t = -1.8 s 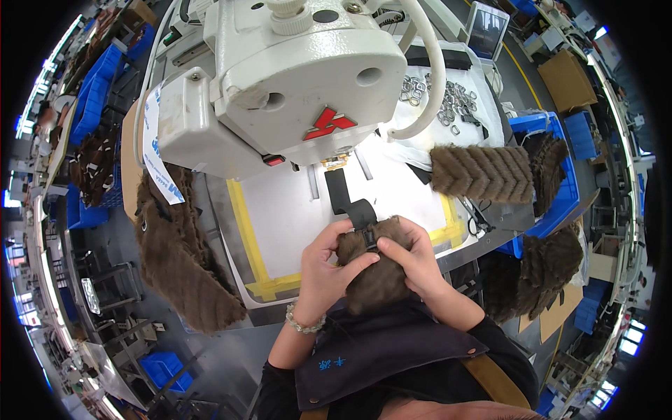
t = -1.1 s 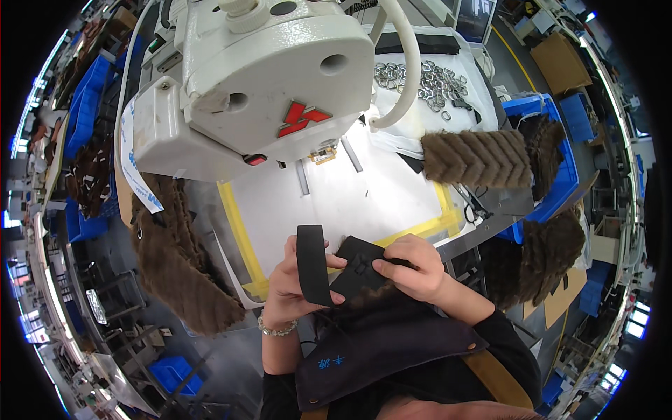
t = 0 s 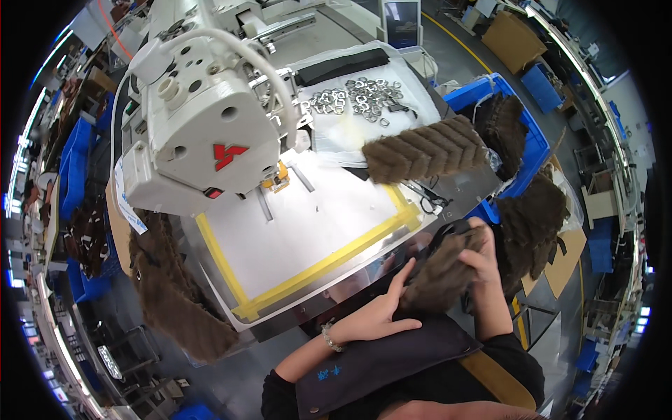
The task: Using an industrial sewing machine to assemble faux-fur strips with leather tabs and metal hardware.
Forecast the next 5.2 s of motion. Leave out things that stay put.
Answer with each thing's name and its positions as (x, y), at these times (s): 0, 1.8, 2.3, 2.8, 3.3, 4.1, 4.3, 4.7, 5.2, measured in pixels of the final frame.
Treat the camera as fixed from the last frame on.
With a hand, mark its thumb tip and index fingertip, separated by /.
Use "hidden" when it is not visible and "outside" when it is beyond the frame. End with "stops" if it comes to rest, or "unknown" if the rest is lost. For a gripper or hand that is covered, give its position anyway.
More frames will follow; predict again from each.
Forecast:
brown faux-fur strip with black strap: (441, 273) (526, 215) stops
black elastic strap: (357, 172) (345, 166) (327, 172) stops
left hand: (419, 323)/(408, 261) (379, 206)/(369, 174) (354, 215)/(354, 194) (346, 208)/(350, 197) (338, 198)/(336, 183) (336, 201)/(337, 182) (337, 203)/(338, 182) (347, 201)/(342, 181) (348, 203)/(342, 192)
right hand: (457, 259)/(461, 222) (379, 165)/(373, 153) (379, 166)/(375, 157) (377, 170)/(370, 161) (356, 203)/(354, 194) stops

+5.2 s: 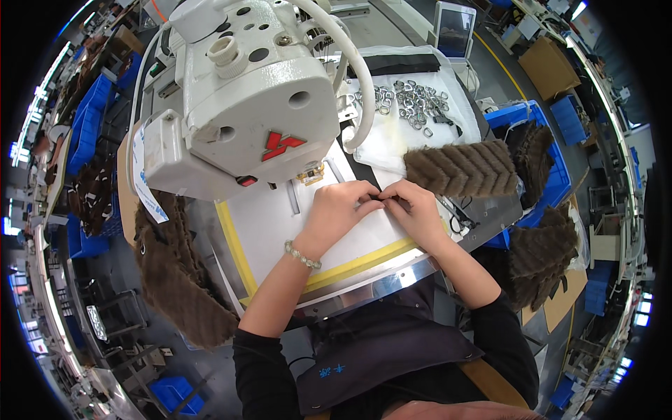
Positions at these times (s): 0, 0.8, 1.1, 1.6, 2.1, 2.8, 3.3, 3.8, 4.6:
black elastic strap: (360, 170) (360, 169) (359, 171) (338, 187) (335, 181) (331, 193) (322, 194) (314, 186) (313, 181)
black elastic strap: hidden hidden hidden (361, 177) (343, 155) stops
left hand: (378, 207)/(373, 194) (377, 205)/(379, 182) (369, 202)/(381, 178) (343, 231)/(348, 222) (341, 229)/(347, 220) (338, 237)/(344, 226) (335, 231)/(338, 221) (346, 229)/(340, 204) (354, 230)/(331, 191)
right hand: (386, 202)/(384, 195) (389, 206)/(387, 200) (388, 207)/(388, 203) (380, 213)/(371, 195) (358, 205)/(340, 195) (347, 193)/(336, 178) (344, 195)/(332, 176) (346, 198)/(338, 185) (347, 198)/(339, 185)

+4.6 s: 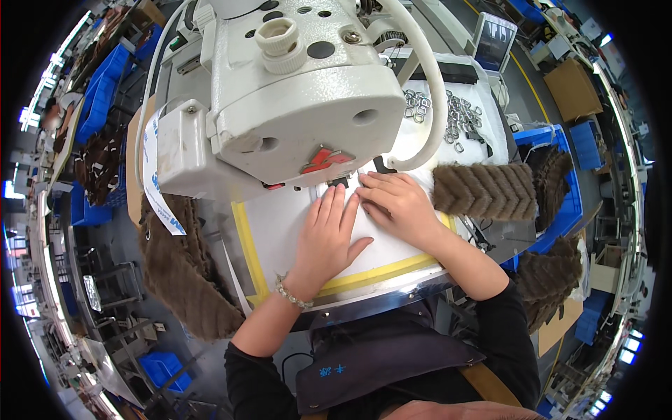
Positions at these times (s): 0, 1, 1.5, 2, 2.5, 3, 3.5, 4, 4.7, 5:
brown chevron faux-fur strip: (485, 191) (485, 191) (485, 191) (485, 191) (477, 188) (506, 207) (405, 296) (376, 275) (366, 275) (367, 279)
left hand: (372, 237)/(354, 195) (372, 238)/(354, 195) (371, 237)/(354, 195) (371, 240)/(366, 208) (370, 241)/(372, 222) (372, 243)/(378, 229) (373, 274)/(397, 256) (348, 290)/(351, 283) (336, 272)/(351, 249) (355, 268)/(371, 236)

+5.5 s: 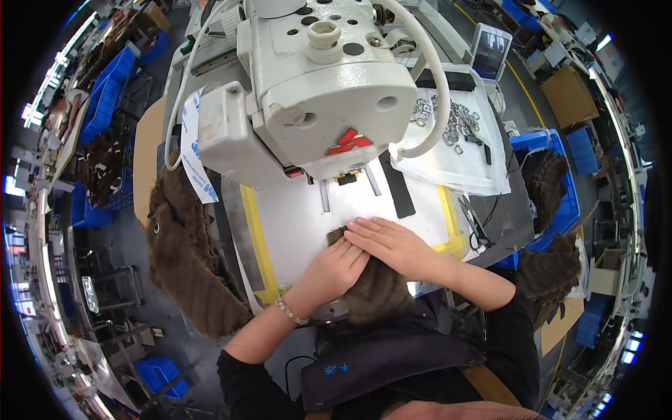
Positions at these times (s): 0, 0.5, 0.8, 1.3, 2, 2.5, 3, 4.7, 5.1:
brown chevron faux-fur strip: (375, 276) (369, 275) (369, 275) (366, 274) (371, 251) (370, 250) (371, 249) (368, 245) (369, 244)
left hand: (358, 265)/(368, 245) (345, 256)/(357, 225) (348, 262)/(353, 236) (349, 266)/(354, 244) (347, 218)/(353, 201) (343, 208)/(350, 193) (344, 204)/(347, 193) (330, 205)/(332, 200) (333, 208)/(337, 199)
right hand: (374, 258)/(351, 230) (374, 259)/(358, 239) (375, 257)/(364, 241) (371, 259)/(368, 252) (371, 215)/(369, 207) (368, 205)/(365, 198) (371, 205)/(366, 193) (377, 195)/(374, 190) (380, 199)/(376, 195)

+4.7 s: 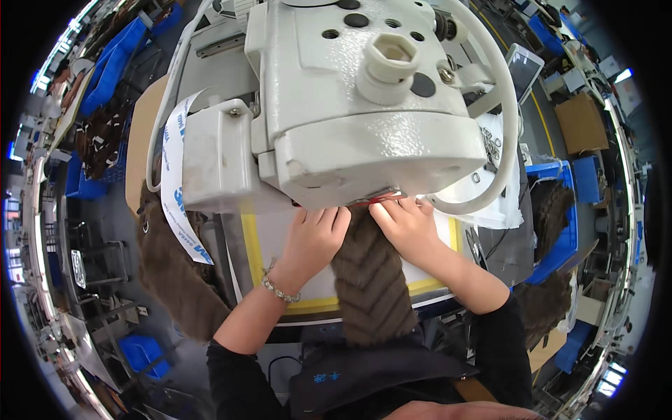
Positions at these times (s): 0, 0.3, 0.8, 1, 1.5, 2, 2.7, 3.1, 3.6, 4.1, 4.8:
left hand: (334, 219)/(337, 213) (337, 222)/(341, 213) (333, 222)/(340, 211) (332, 221)/(340, 207) (331, 224)/(334, 215) (328, 224)/(332, 212) (325, 229)/(334, 216) (368, 223)/(381, 209) (354, 229)/(371, 213) (377, 271)/(372, 222) (373, 269)/(379, 234)
right hand: (385, 214)/(382, 210) (387, 218)/(384, 215) (387, 217)/(375, 204) (385, 221)/(373, 206) (364, 216)/(370, 198) (367, 211)/(373, 195) (383, 221)/(379, 209) (383, 256)/(372, 237) (382, 254)/(376, 235) (387, 262)/(376, 237) (449, 134)/(448, 123)

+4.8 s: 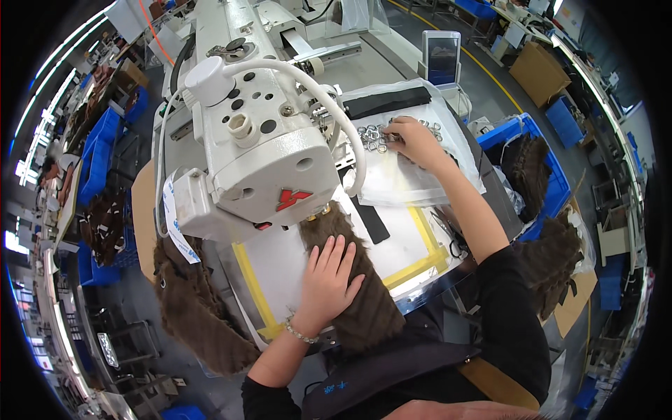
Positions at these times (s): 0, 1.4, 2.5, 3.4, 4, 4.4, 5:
silver metal D-ring: (386, 138) (329, 274) (319, 264) (345, 275) (338, 264) stops
small black leather tab: hidden hidden hidden (445, 153) (362, 266) (343, 274) (338, 275)
left hand: (359, 277)/(352, 245) (328, 277)/(330, 270) (316, 267)/(317, 261) (341, 276)/(339, 272) (335, 268)/(333, 259) (334, 270)/(332, 260) (331, 272)/(324, 268)
right hand: (390, 140)/(386, 131) (512, 173)/(515, 167) (485, 202)/(483, 196) (452, 165)/(453, 161) (369, 273)/(364, 255) (349, 281)/(349, 273) (344, 276)/(341, 270)

